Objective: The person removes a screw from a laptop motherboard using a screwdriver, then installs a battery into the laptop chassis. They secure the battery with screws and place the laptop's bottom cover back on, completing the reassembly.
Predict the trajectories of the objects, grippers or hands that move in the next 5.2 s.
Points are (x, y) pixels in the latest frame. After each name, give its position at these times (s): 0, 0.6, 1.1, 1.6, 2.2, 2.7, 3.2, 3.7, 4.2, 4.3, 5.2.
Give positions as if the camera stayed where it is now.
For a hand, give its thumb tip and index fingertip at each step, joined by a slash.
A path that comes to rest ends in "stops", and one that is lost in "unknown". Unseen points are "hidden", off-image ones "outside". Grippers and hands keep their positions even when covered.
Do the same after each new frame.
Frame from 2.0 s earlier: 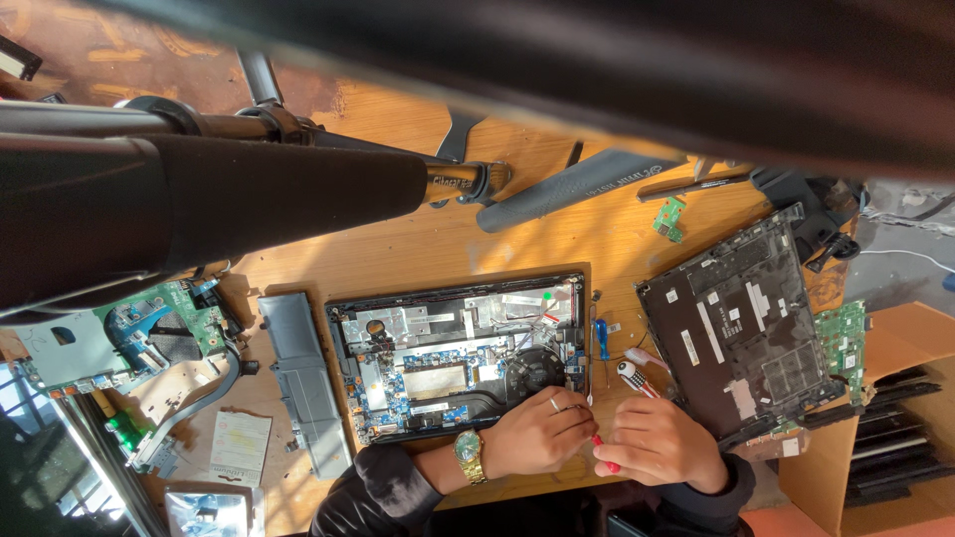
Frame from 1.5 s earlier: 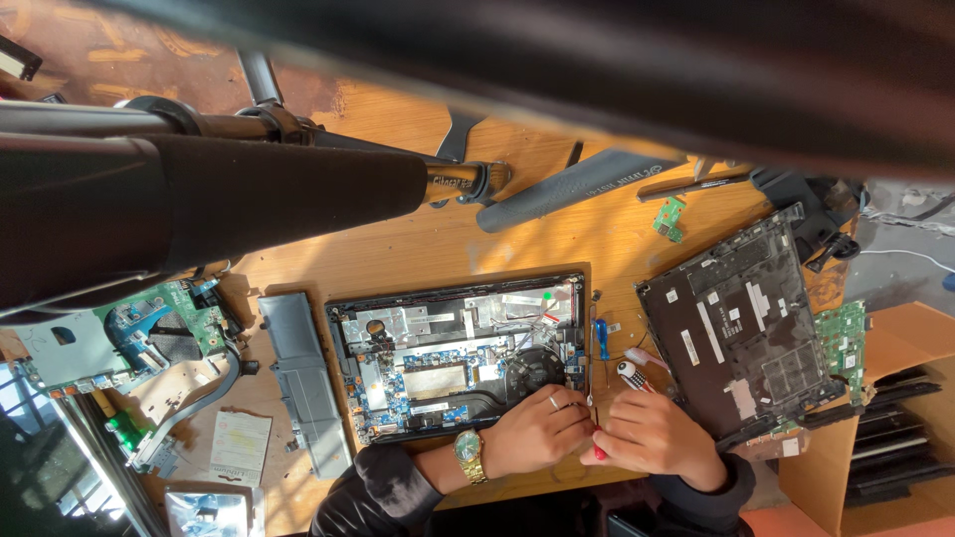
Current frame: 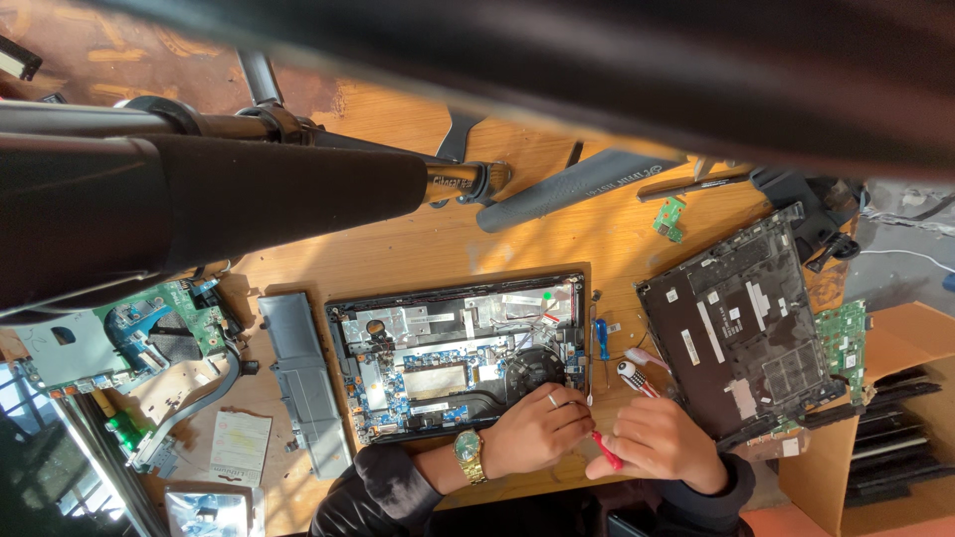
red-handled screwdriver: (600, 443) (595, 440) (644, 446) (518, 499) (424, 487) (347, 477) (347, 476) hidden hidden hidden hidden
left hand: (579, 440)/(588, 423) (581, 442)/(589, 425) (576, 444)/(591, 427) (369, 450)/(374, 445) (293, 418)/(293, 399) (346, 469)/(360, 450) (353, 465)/(363, 448) (357, 466)/(362, 445) (354, 462)/(357, 448) (349, 467)/(354, 451) (359, 458)/(358, 446)
right hand: (591, 474)/(609, 441) (589, 473)/(595, 447) (632, 455)/(623, 430) outside/(523, 515) (322, 464)/(312, 450) (352, 505)/(364, 485) (356, 493)/(367, 475) (355, 491)/(339, 485) (352, 497)/(363, 483) (359, 494)/(355, 483) (365, 479)/(375, 472)

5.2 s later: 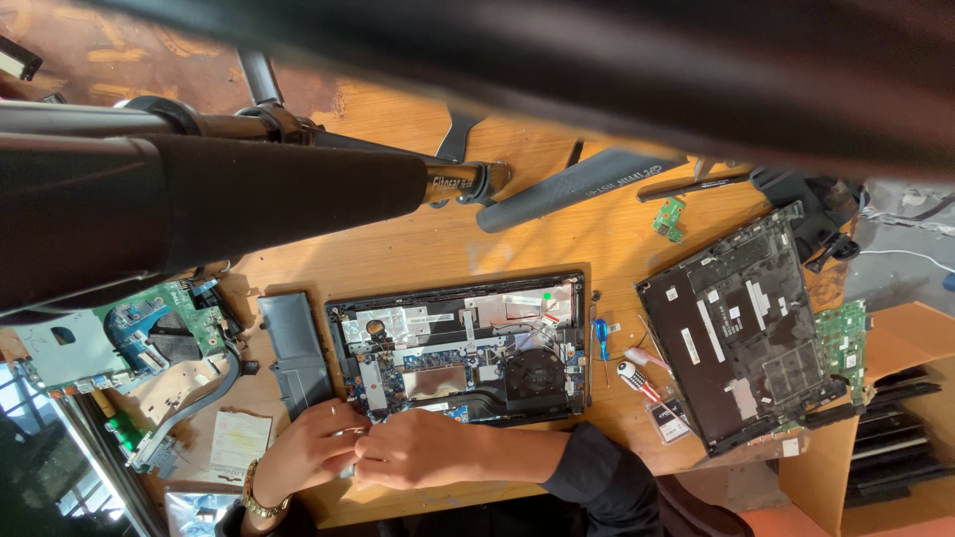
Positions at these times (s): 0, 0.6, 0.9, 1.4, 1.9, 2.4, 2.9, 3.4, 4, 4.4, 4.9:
left hand: (361, 453)/(361, 441) (363, 459)/(365, 443) (360, 462)/(360, 447) (362, 460)/(362, 444) (358, 462)/(358, 447) (352, 465)/(358, 443) (349, 468)/(357, 451) (356, 461)/(362, 443) (355, 468)/(357, 451) (353, 468)/(358, 449) (347, 474)/(357, 448)
right hand: (367, 473)/(377, 466) (362, 500)/(368, 480) (357, 493)/(368, 479) (361, 507)/(351, 487) (359, 498)/(358, 480) (362, 504)/(359, 477) (359, 497)/(347, 478) (358, 502)/(367, 476) (358, 498)/(357, 478) (358, 501)/(364, 476) (359, 504)/(349, 479)

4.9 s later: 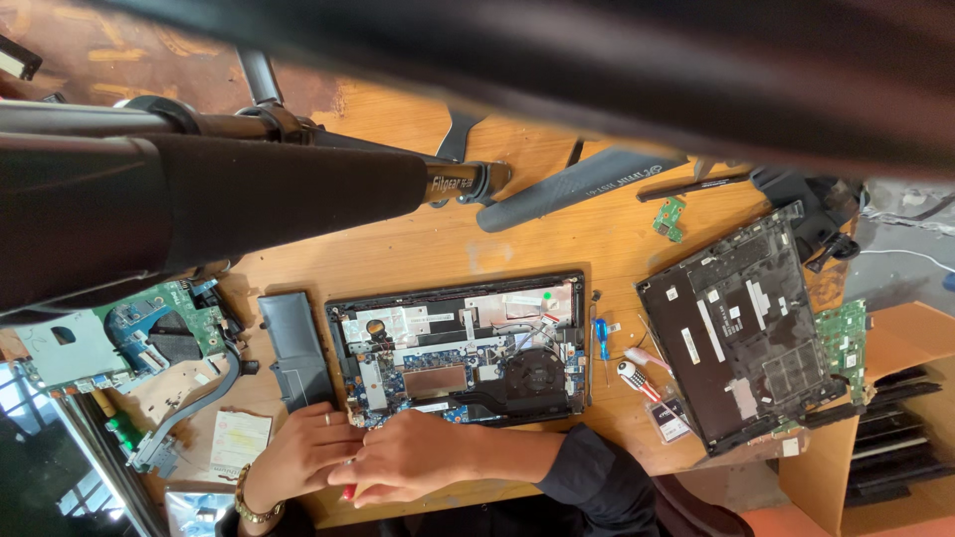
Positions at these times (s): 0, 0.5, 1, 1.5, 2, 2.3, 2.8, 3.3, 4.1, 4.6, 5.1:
right hand: (359, 504)/(350, 479) (354, 479)/(356, 475) (354, 483)/(353, 471) (352, 500)/(341, 485) (351, 503)/(350, 478) (352, 499)/(350, 481) (353, 500)/(350, 476) (353, 496)/(343, 477) (353, 499)/(356, 475) (359, 500)/(346, 474) (358, 478)/(354, 471)

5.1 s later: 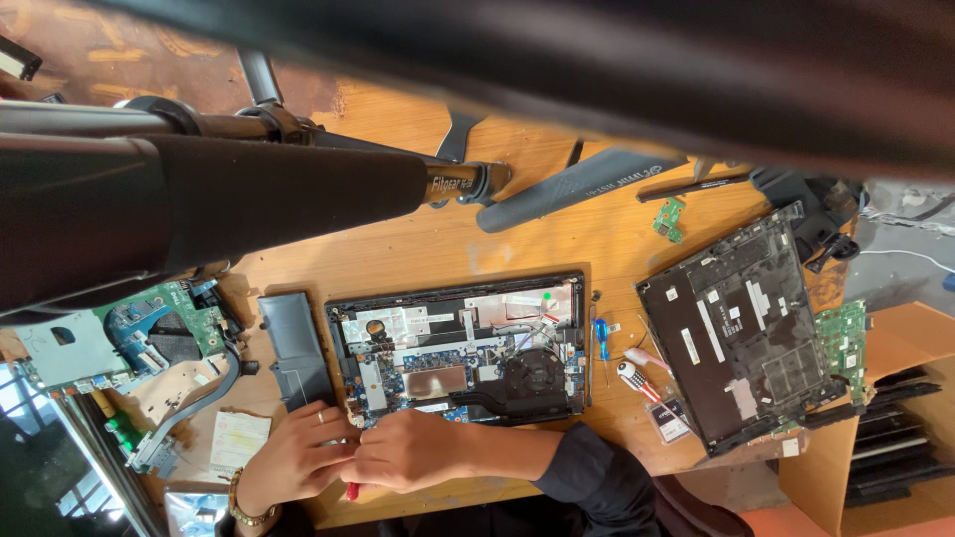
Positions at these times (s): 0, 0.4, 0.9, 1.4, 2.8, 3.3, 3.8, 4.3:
right hand: (359, 478)/(355, 471) (357, 471)/(350, 466) (355, 480)/(358, 470) (357, 502)/(355, 482) stops

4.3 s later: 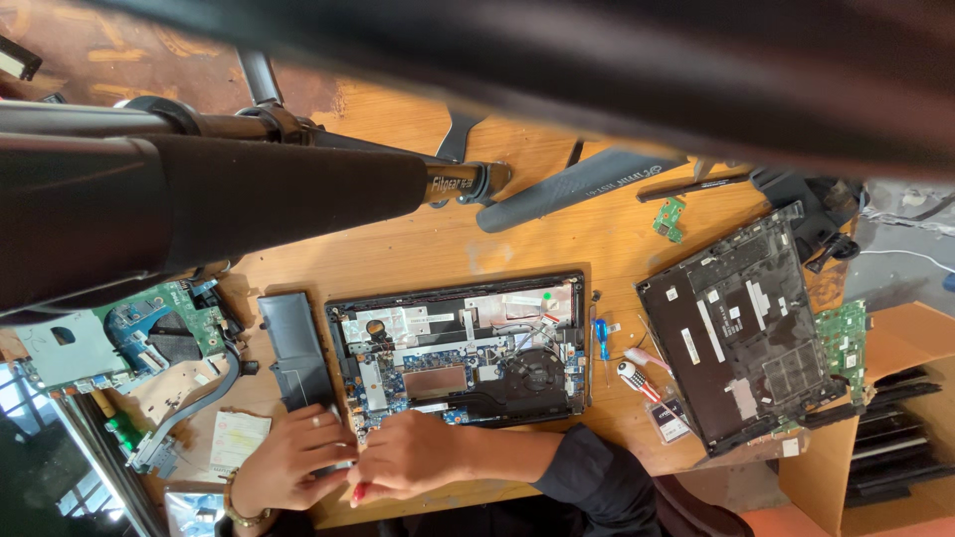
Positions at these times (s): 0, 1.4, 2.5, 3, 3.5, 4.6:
red-handled screwdriver: (361, 488) hidden hidden hidden (394, 466) (394, 466)
flat black laptop battery: (304, 383) (269, 389) (411, 429) (517, 390) (482, 397) (458, 334)
left hand: (350, 477)/(349, 457) (278, 414)/(262, 389) (412, 459)/(417, 443) (463, 460)/(480, 398) (422, 427)/(443, 383) (369, 367)/(374, 343)
right hand: (360, 505)/(367, 480) (395, 474)/(396, 465) (508, 485)/(492, 450) (493, 461)/(480, 449) (596, 364)/(591, 360) (556, 321)/(542, 306)

